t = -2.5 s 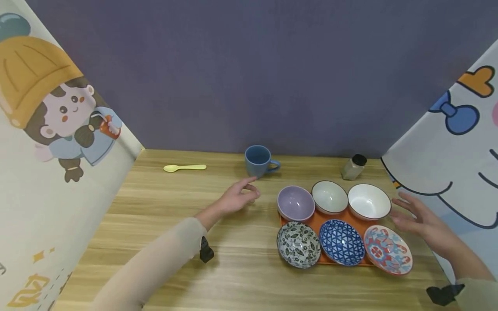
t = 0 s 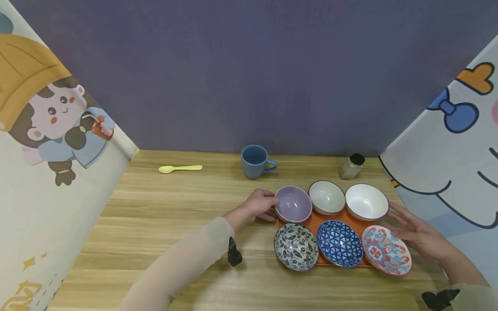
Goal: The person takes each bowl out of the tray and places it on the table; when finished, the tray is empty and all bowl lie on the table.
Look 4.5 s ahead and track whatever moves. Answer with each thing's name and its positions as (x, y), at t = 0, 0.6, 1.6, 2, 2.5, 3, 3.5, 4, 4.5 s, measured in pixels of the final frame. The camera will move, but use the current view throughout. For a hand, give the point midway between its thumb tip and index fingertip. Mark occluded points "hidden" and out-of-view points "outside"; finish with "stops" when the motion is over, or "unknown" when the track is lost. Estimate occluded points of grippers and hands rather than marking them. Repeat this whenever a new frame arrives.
purple bowl: (293, 205) (292, 204) (290, 204) (286, 199) (260, 193) (220, 196) (191, 203) (170, 203) (159, 203)
pale grey bowl with dark rim: (327, 198) (327, 198) (323, 198) (318, 197) (316, 198) (315, 198) (306, 197) (300, 197) (300, 197)
white bowl with dark rim: (366, 203) (364, 202) (363, 203) (357, 202) (354, 203) (354, 203) (344, 203) (339, 203) (338, 202)
left hand: (280, 202) (279, 199) (278, 200) (275, 198) (250, 195) (210, 196) (181, 207) (158, 207) (146, 206)
right hand: (394, 216) (392, 214) (391, 210) (385, 211) (380, 212) (378, 209) (373, 207) (370, 205) (375, 215)

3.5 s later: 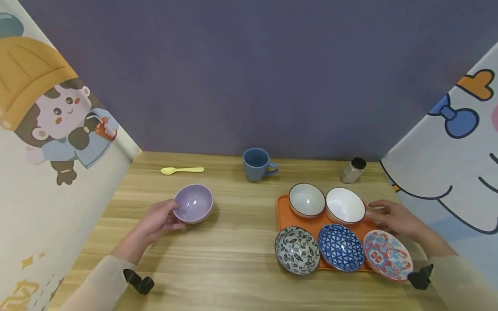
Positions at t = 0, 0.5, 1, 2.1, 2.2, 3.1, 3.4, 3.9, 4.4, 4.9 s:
purple bowl: (193, 204) (173, 203) (162, 203) (148, 198) stops
left hand: (183, 208) (160, 208) (147, 207) (130, 200) (129, 200) (128, 203) (119, 200) (163, 191) (227, 192) (270, 187)
right hand: (374, 211) (371, 209) (376, 219) stops

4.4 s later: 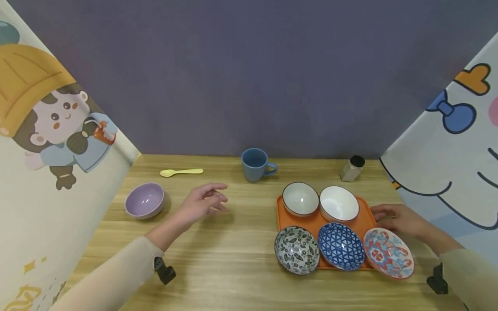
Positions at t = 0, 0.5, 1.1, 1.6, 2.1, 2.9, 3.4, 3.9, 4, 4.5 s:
pale grey bowl with dark rim: (300, 200) (300, 200) (300, 200) (301, 200) (300, 200) (299, 202) (292, 197) (283, 188) (279, 185) (253, 183)
left hand: (226, 193) (269, 187) (286, 194) (292, 196) (293, 196) (291, 194) (280, 190) (270, 181) (265, 179) (238, 180)

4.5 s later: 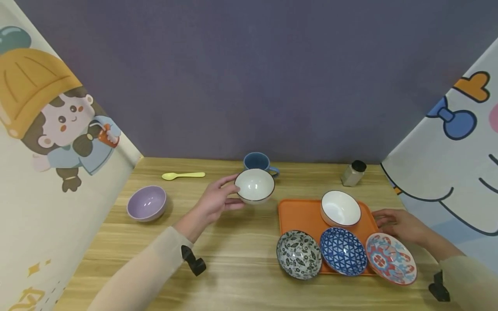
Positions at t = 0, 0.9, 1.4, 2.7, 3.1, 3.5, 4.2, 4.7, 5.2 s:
pale grey bowl with dark rim: (254, 187) (202, 193) (198, 199) (195, 201) stops
left hand: (240, 183) (187, 195) (182, 202) (178, 205) (178, 207) (180, 212) (229, 215) (279, 195) (305, 190)

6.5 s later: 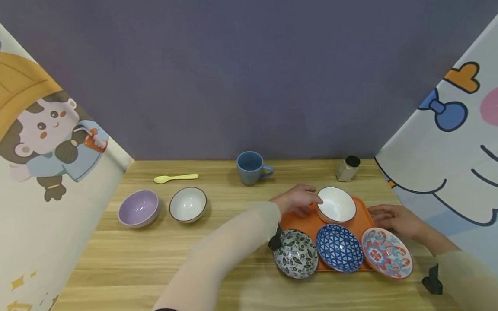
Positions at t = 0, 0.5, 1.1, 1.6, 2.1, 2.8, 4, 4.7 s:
white bowl with dark rim: (336, 206) (336, 206) (333, 206) (332, 205) (333, 205) (324, 193) (264, 195) (247, 202)
left hand: (323, 197) (326, 202) (322, 205) (321, 201) (321, 199) (310, 186) (249, 192) (233, 202)

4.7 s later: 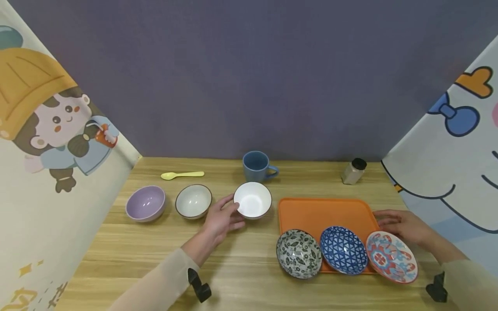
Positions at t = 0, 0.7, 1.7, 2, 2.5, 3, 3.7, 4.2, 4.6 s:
left hand: (238, 200) (232, 203) (228, 206) (228, 210) (234, 230) (267, 239) (286, 242) (287, 244) (287, 246)

